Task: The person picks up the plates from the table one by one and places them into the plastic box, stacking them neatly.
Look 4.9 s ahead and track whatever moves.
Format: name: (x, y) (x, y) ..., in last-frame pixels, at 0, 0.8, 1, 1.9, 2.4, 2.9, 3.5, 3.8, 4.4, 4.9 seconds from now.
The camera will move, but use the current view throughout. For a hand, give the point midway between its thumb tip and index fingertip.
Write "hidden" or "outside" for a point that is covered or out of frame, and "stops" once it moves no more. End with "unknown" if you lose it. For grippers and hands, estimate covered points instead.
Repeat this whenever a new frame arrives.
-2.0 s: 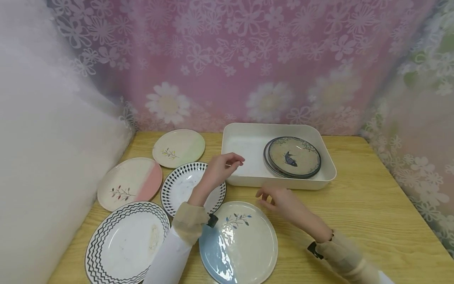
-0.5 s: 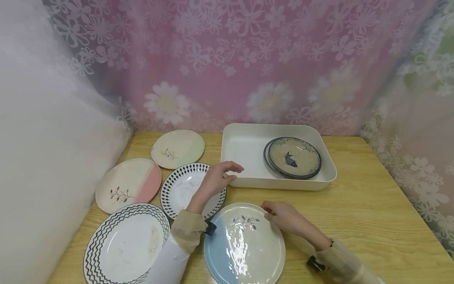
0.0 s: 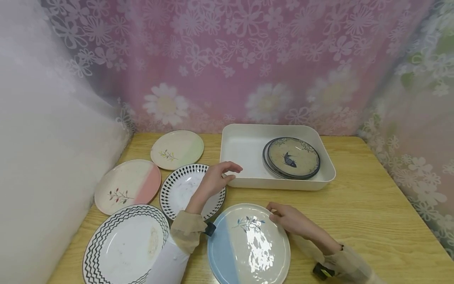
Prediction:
blue and cream plate: (249, 246) (273, 236) (277, 228) (277, 194) (273, 197) (274, 192) (275, 176) (277, 159) (283, 148) (288, 150)
left hand: (243, 173) (244, 171) (244, 170) (250, 180) (245, 183) (245, 180) (246, 167) (248, 156) (259, 145) (268, 149)
right hand: (272, 216) (297, 203) (302, 197) (308, 177) (303, 178) (304, 173) (321, 155) (331, 152) (331, 154) (332, 158)

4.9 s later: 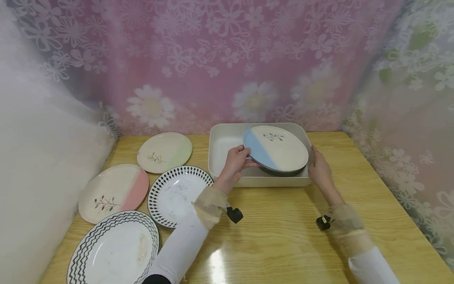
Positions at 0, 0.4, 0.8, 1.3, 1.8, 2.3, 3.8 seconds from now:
left hand: (256, 148) (260, 151) (259, 152) (260, 151) (263, 159) (261, 159) (242, 130)
right hand: (318, 154) (319, 154) (318, 154) (318, 154) (318, 155) (318, 151) (308, 147)

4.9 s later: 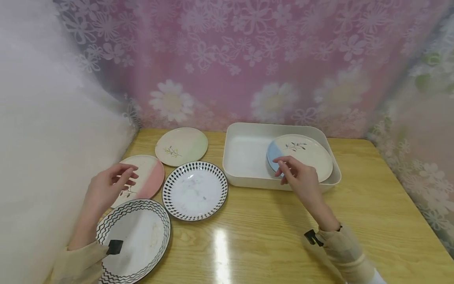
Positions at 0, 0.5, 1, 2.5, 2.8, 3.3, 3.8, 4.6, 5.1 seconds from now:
white plate with black wavy rim: (131, 241) (131, 241) (129, 241) (149, 215) (174, 201) (219, 183) (237, 180) (260, 174) (292, 148)
left hand: (142, 169) (112, 208) (113, 225) (128, 209) (153, 193) (196, 172) (215, 168) (228, 163) (229, 161)
right hand: (281, 163) (269, 170) (267, 171) (260, 178) (259, 177) (261, 174) (273, 176) (295, 172) (323, 157)

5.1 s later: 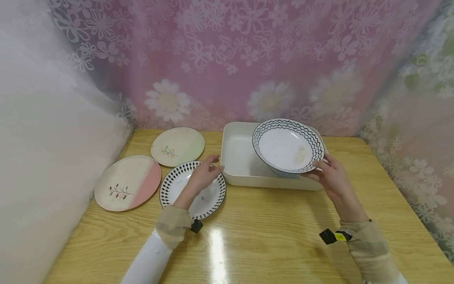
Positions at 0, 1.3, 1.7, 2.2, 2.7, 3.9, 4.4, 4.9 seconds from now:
white plate with black wavy rim: (288, 146) (299, 152) (297, 152) (297, 152) (303, 153) stops
left hand: (226, 160) (229, 161) (229, 160) (228, 161) (216, 157) (167, 190) (172, 195) (170, 196)
right hand: (318, 155) (327, 161) (326, 161) (328, 162) (332, 161) (293, 169) (279, 177) (276, 181)

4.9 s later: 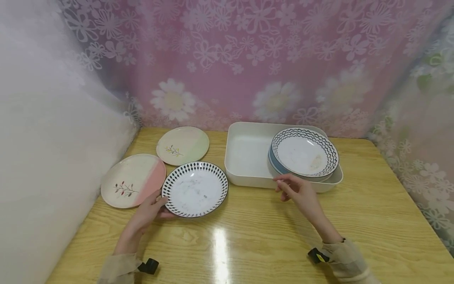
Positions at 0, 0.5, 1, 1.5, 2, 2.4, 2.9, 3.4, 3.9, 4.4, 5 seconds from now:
white plate with black diamond rim: (195, 189) (189, 180) (224, 174) (244, 186) (247, 190) (256, 182) (279, 157) (304, 145) (308, 148) stops
left hand: (174, 194) (168, 185) (197, 173) (218, 180) (221, 182) (228, 173) (232, 157) (233, 161) stops
right hand: (280, 181) (278, 181) (280, 176) (281, 186) (285, 189) (294, 184) (319, 164) (338, 157) (341, 160) stops

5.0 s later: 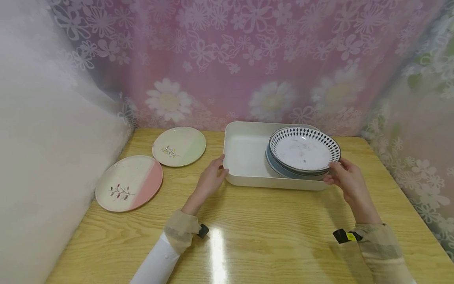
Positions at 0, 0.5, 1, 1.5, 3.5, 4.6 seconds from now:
left hand: (231, 162) (231, 162) (231, 162) (221, 159) (103, 203) (107, 200)

